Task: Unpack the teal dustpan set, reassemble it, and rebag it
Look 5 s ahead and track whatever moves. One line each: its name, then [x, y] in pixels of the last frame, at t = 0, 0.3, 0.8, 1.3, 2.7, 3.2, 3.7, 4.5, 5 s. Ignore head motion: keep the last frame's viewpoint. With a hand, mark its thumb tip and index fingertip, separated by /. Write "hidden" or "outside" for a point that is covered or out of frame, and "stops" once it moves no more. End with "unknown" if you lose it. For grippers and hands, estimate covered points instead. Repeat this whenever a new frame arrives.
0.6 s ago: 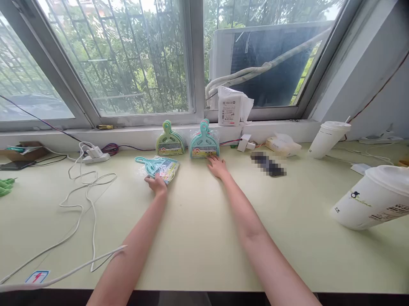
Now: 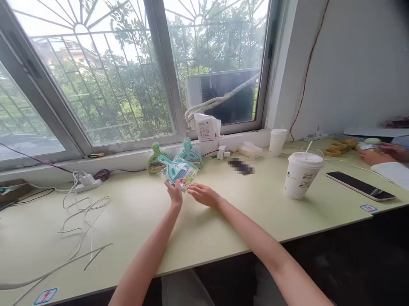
teal dustpan: [178, 172] [198, 172] [209, 177] [208, 184] [218, 206] [215, 209] [198, 200] stops
small teal hand brush: [176, 170] [196, 170] [209, 177] [208, 183] [210, 209] [210, 205] [227, 198] [229, 194] [229, 194]
colorful paper label card: [187, 178] [206, 180] [215, 181] [217, 182] [246, 168] [246, 168] [246, 168] [243, 166] [247, 173]
clear plastic bag: [175, 172] [193, 171] [198, 175] [159, 166] [144, 192] stops
left hand: [176, 179]/[171, 177] [195, 179]/[188, 176] [201, 183]/[206, 185] [151, 192]/[154, 186] [206, 190]/[205, 196] [203, 185]/[205, 192] [189, 186]/[188, 188] [175, 187]/[178, 188] [178, 186]/[181, 187]
right hand: [194, 194]/[187, 193] [213, 182]/[209, 188] [217, 180]/[220, 177] [217, 181]/[220, 178] [205, 188]/[205, 190] [211, 184]/[210, 190] [223, 186]/[227, 188] [232, 168]/[234, 166] [240, 176]/[238, 177]

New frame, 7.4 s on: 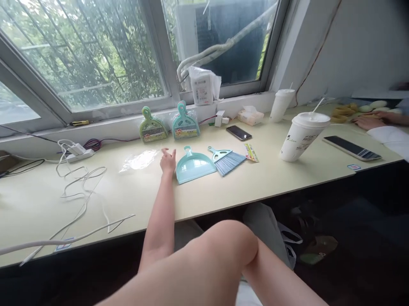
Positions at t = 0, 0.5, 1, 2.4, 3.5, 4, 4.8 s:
teal dustpan: [193, 167] [187, 163] [193, 165] [218, 157] stops
left hand: [174, 150]/[169, 150] [180, 153]/[179, 156] [182, 155]/[180, 160] [202, 162]/[205, 159] [201, 161]/[204, 162] [203, 155]/[203, 157] [196, 156]/[198, 157]

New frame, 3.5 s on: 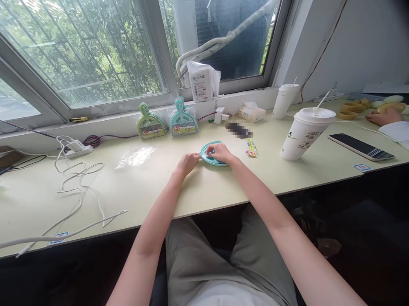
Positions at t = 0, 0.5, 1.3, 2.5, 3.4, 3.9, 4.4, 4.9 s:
teal dustpan: [214, 156] [217, 158] [216, 155] [212, 157] [221, 157] [205, 178] [198, 160] [199, 158]
small teal hand brush: [215, 156] [218, 158] [217, 156] [212, 158] [221, 155] [204, 177] [198, 159] [198, 157]
colorful paper label card: [252, 148] [252, 148] [252, 148] [252, 148] [251, 143] [236, 151] [226, 138] [217, 139]
left hand: [198, 160]/[201, 161] [199, 153]/[200, 155] [193, 154]/[194, 155] [199, 153]/[199, 156] [210, 157]/[207, 159] [205, 160]/[201, 158] [190, 147]/[188, 152] [190, 147]/[190, 150]
right hand: [207, 156]/[207, 155] [209, 156]/[209, 153] [211, 145]/[214, 140] [206, 150]/[208, 146] [248, 147]/[251, 144] [233, 156]/[235, 147] [226, 135]/[226, 138] [214, 142]/[215, 142]

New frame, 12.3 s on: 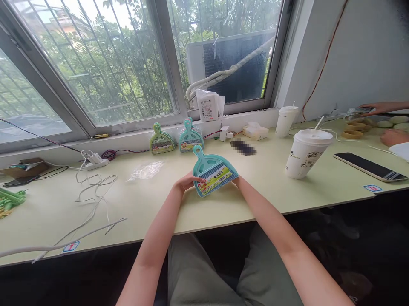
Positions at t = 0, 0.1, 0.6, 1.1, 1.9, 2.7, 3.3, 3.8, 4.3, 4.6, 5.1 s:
teal dustpan: [213, 173] [213, 172] [213, 172] [201, 158] [204, 159] [206, 164] [209, 166] [211, 165] [207, 165] [211, 161] [204, 159]
small teal hand brush: [212, 170] [212, 170] [212, 170] [200, 156] [202, 158] [205, 162] [207, 164] [209, 164] [206, 164] [209, 158] [202, 157]
colorful paper label card: [215, 179] [215, 179] [215, 179] [208, 162] [210, 163] [213, 165] [214, 166] [216, 166] [212, 166] [216, 163] [209, 162]
clear plastic bag: [146, 171] [146, 171] [146, 171] [146, 171] [146, 171] [143, 172] [175, 164] [174, 163] [183, 159] [189, 155] [186, 150]
left hand: [205, 182]/[209, 171] [205, 182]/[209, 171] [205, 182]/[209, 170] [201, 168]/[201, 158] [204, 167]/[202, 159] [166, 172]/[162, 165] [185, 168]/[184, 162] [180, 171]/[185, 166] [189, 171]/[198, 160] [199, 168]/[200, 155] [185, 155]/[183, 150]

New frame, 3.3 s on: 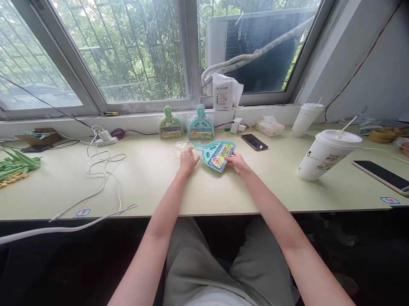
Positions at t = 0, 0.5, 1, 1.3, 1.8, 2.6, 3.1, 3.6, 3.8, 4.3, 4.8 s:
teal dustpan: [217, 156] [219, 155] [215, 155] [220, 151] [214, 147] [219, 141] [221, 141] [222, 141] [221, 142] [213, 146] [211, 155]
small teal hand brush: [215, 154] [217, 154] [214, 153] [219, 148] [212, 146] [218, 139] [220, 139] [221, 139] [219, 141] [211, 144] [210, 151]
colorful paper label card: [222, 156] [224, 156] [220, 156] [225, 153] [219, 151] [224, 148] [226, 146] [226, 147] [225, 149] [217, 150] [212, 157]
clear plastic bag: [184, 149] [183, 148] [193, 145] [201, 141] [198, 135] [211, 133] [219, 135] [221, 138] [219, 140] [210, 146] [210, 153]
left hand: [192, 155]/[192, 149] [187, 158]/[192, 153] [196, 158]/[206, 148] [207, 157]/[210, 143] [195, 141]/[192, 136] [216, 150]/[218, 146] [217, 152]/[220, 148] [217, 151]/[217, 146] [216, 154]/[216, 149] [205, 154]/[206, 148] [202, 159]/[205, 156]
right hand: [224, 157]/[225, 153] [225, 158]/[227, 154] [221, 157]/[223, 153] [224, 155]/[228, 151] [221, 151]/[222, 149] [225, 148]/[226, 146] [226, 148]/[228, 145] [227, 148]/[230, 145] [226, 150]/[228, 146] [234, 149]/[231, 148] [225, 152]/[223, 153]

